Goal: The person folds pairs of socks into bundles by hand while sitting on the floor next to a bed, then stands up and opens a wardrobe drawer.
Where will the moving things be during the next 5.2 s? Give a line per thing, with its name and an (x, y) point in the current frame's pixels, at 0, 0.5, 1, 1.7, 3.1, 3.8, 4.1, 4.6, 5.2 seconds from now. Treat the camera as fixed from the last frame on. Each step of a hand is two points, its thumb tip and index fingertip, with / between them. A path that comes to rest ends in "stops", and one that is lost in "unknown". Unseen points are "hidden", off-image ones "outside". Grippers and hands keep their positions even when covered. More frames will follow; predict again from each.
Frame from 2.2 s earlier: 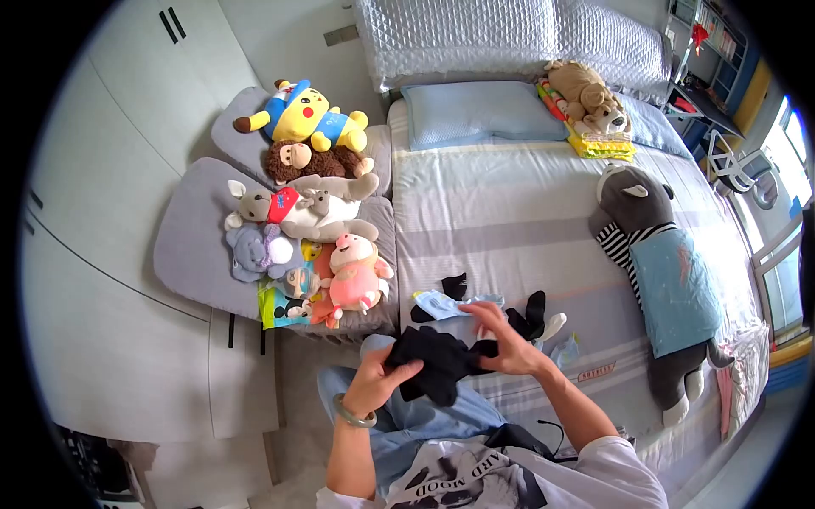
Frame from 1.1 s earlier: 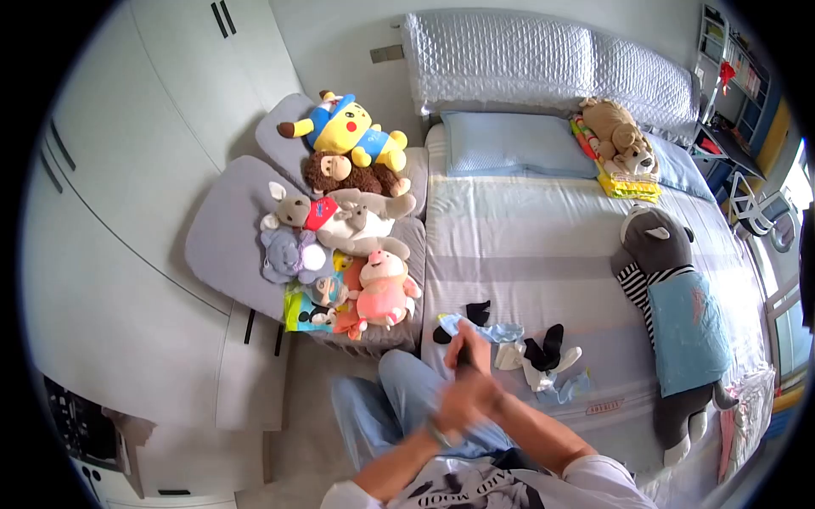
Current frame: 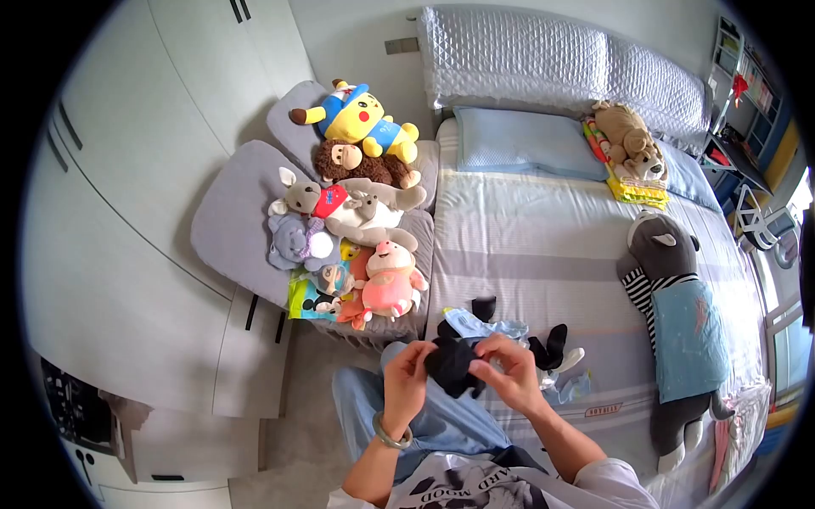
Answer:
pair of black socks: (452, 364) (446, 376) (394, 390) (433, 358) (450, 381) (439, 366) (471, 378) (443, 386) (444, 378)
left hand: (432, 350)/(437, 347) (422, 346)/(417, 366) (466, 349)/(456, 366) (406, 328)/(404, 318) (422, 329)/(415, 350) (369, 347)/(366, 355) (467, 403)/(452, 391) (381, 382)/(368, 373) (456, 395)/(451, 393)
right hand: (476, 370)/(478, 352) (464, 355)/(454, 340) (472, 337)/(454, 356) (472, 324)/(466, 323) (422, 389)/(424, 364) (490, 374)/(481, 364) (453, 419)/(440, 369) (478, 400)/(475, 390) (488, 387)/(481, 388)

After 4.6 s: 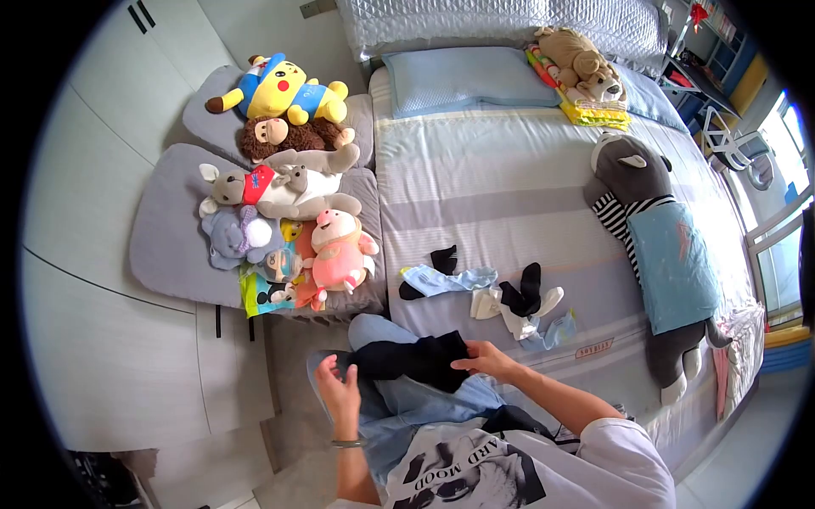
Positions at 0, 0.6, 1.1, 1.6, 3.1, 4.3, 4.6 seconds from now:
pair of black socks: (411, 360) (409, 352) (408, 356) (416, 343) (470, 351) stops
pair of white socks: (516, 316) (516, 316) (516, 316) (516, 316) (476, 296) (399, 350) (379, 358)
left hand: (349, 365)/(334, 358) (429, 366)/(424, 364) (421, 374)/(414, 371) (397, 364)/(402, 366) (462, 357)/(459, 350) (383, 353)/(379, 346) (281, 343)/(296, 341)
right hand: (455, 365)/(451, 353) (463, 349)/(456, 349) (437, 356)/(432, 356) (433, 368)/(427, 359) (489, 304)/(490, 290) (417, 379)/(399, 344) (441, 344)/(432, 341)

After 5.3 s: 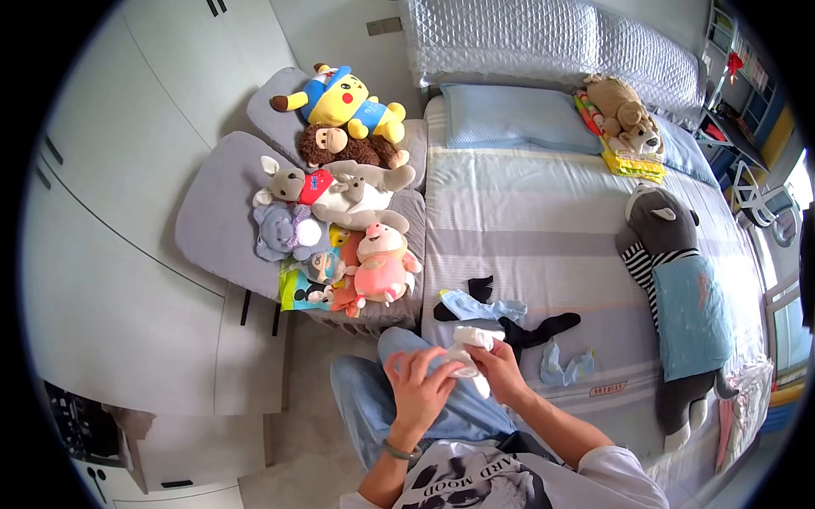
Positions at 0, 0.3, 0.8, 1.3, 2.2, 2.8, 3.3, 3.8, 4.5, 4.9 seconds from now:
pair of white socks: (471, 355) (456, 360) (427, 377) (419, 378) (483, 351) (454, 360) (424, 357) (434, 358) (427, 346) (442, 382)
left hand: (453, 379)/(457, 367) (454, 365)/(448, 352) (495, 384)/(488, 365) (461, 357)/(460, 348) (459, 388)/(453, 370) (437, 373)/(427, 368) (417, 363)/(411, 348) (418, 349)/(426, 340) (418, 359)/(426, 350) (433, 375)/(452, 366)
right hand: (474, 343)/(466, 339) (465, 375)/(460, 351) (473, 327)/(470, 354) (468, 326)/(460, 342) (531, 290)/(527, 312) (474, 324)/(463, 326) (450, 354)/(437, 343) (457, 345)/(446, 341) (454, 357)/(444, 351) (466, 347)/(452, 357)

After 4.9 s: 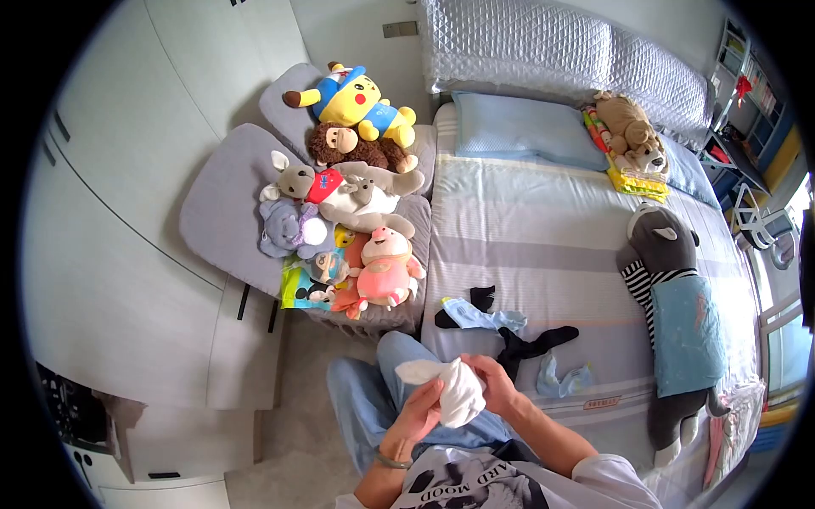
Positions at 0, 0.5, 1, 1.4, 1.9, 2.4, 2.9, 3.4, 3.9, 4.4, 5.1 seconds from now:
pair of white socks: (453, 389) (462, 412) (484, 369) stops
light blue sock: (483, 316) (483, 316) (482, 316) (462, 391) (455, 389) (463, 387) (435, 400) (436, 387) (445, 370) (446, 379) (444, 388)
left hand: (437, 381)/(455, 373) (441, 391)/(450, 388) (449, 388)/(450, 383) (431, 360)/(443, 361) (443, 384)/(438, 369) (434, 399)/(427, 390) (417, 421)/(409, 408) (425, 414)/(409, 398) (439, 375)/(431, 366) (430, 370)/(421, 365) (411, 350)/(410, 341)
right hand: (470, 356)/(455, 364) (469, 371)/(464, 382) (487, 345)/(489, 331) (469, 379)/(464, 375) (479, 390)/(476, 383) (490, 355)/(491, 351) (442, 358)/(452, 351) (439, 335)/(446, 330) (457, 354)/(447, 350) (460, 353)/(454, 369) (452, 357)/(448, 384)

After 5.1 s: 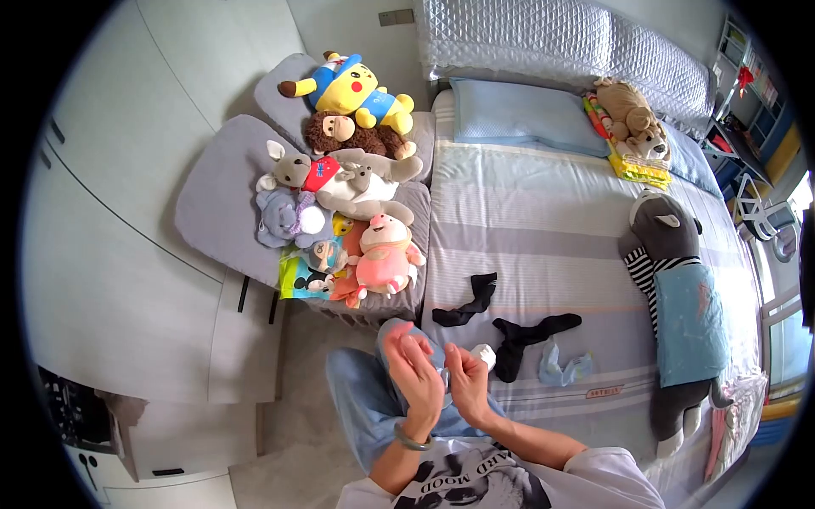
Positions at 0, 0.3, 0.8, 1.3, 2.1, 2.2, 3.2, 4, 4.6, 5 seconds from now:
light blue sock: (443, 377) (439, 363) (438, 366) (453, 385) (452, 390) (451, 407) (454, 416) stops
light blue sock: (563, 369) (563, 369) (563, 369) (563, 369) (563, 369) (563, 369) hidden (469, 346) (420, 355) (423, 354)
left hand: (409, 338)/(409, 329) (423, 343)/(413, 341) (405, 322)/(408, 324) (442, 320)/(442, 312) (393, 338)/(393, 336) (394, 355)/(382, 351) (468, 350)/(463, 336) (413, 324)/(419, 321) (386, 322)/(395, 321) (393, 324)/(396, 323)
right hand: (451, 344)/(448, 373) (445, 354)/(445, 380) (441, 358)/(430, 374) (457, 323)/(443, 347) (491, 398)/(494, 386) (532, 351)/(541, 345) (474, 325)/(462, 333) (455, 346)/(449, 360) (442, 356)/(445, 345) (442, 366)/(441, 358)

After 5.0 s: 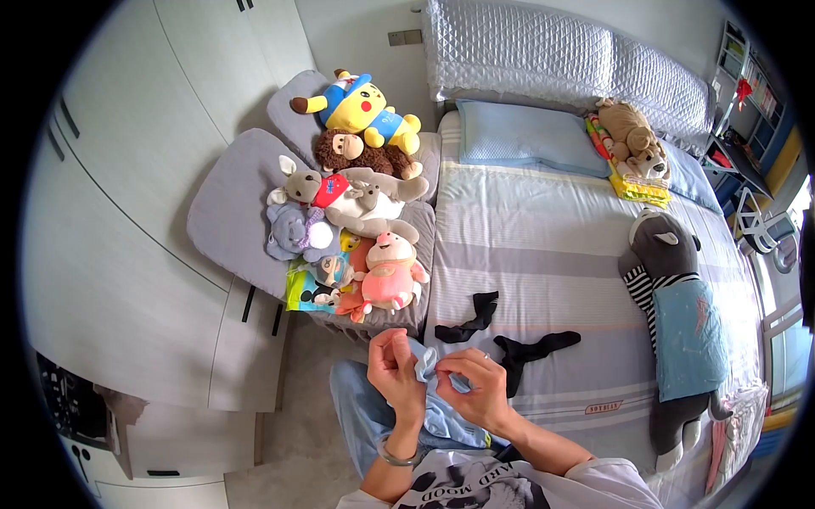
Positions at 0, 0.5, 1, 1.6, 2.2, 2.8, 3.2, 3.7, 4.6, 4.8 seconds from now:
light blue sock: (427, 364) (430, 369) (439, 365) (470, 362) (407, 384) (435, 378) (471, 365) (427, 355) (419, 356) (396, 352)
left hand: (399, 335)/(402, 334) (376, 330)/(395, 326) (402, 331)/(400, 327) (480, 347)/(473, 330) (317, 346)/(356, 336) (407, 325)/(419, 318) (484, 366)/(479, 350) (346, 323)/(346, 320) (371, 316)/(346, 307) (321, 321)/(300, 318)
right hand: (444, 376)/(444, 368) (460, 359)/(454, 355) (469, 339)/(451, 348) (459, 342)/(449, 351) (448, 369)/(436, 360) (442, 361)/(434, 363) (473, 349)/(452, 348) (478, 352)/(474, 340) (445, 406)/(441, 392) (476, 376)/(467, 380)

